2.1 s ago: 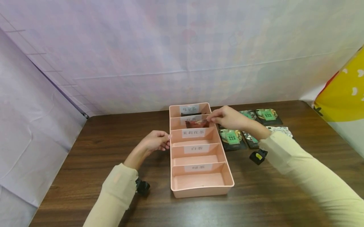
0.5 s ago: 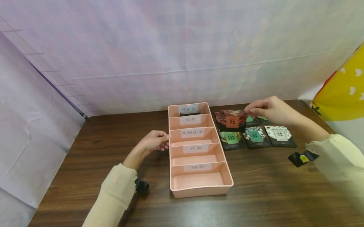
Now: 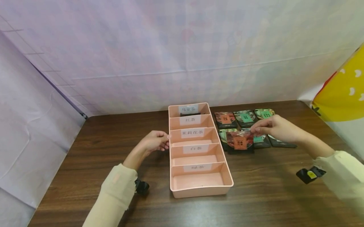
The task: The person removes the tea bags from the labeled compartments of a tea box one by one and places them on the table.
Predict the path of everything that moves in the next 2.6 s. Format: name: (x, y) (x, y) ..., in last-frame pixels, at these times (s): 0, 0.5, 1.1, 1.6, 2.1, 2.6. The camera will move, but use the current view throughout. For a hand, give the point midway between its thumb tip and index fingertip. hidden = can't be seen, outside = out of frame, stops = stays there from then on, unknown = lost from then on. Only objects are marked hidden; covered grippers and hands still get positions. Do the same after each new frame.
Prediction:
red and black tea bag packet: (239, 141) (242, 159) (242, 163) stops
right hand: (256, 129) (254, 144) (253, 150) (251, 143) (240, 131) unknown

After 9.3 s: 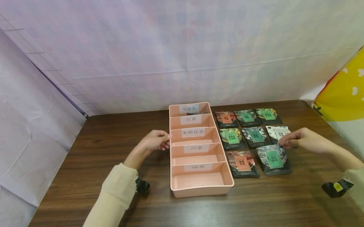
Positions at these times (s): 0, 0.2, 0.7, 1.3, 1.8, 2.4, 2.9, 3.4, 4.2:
right hand: (286, 142) (284, 145) (281, 147) (278, 145) (267, 138) (248, 129) (234, 122) (222, 118) (215, 112)

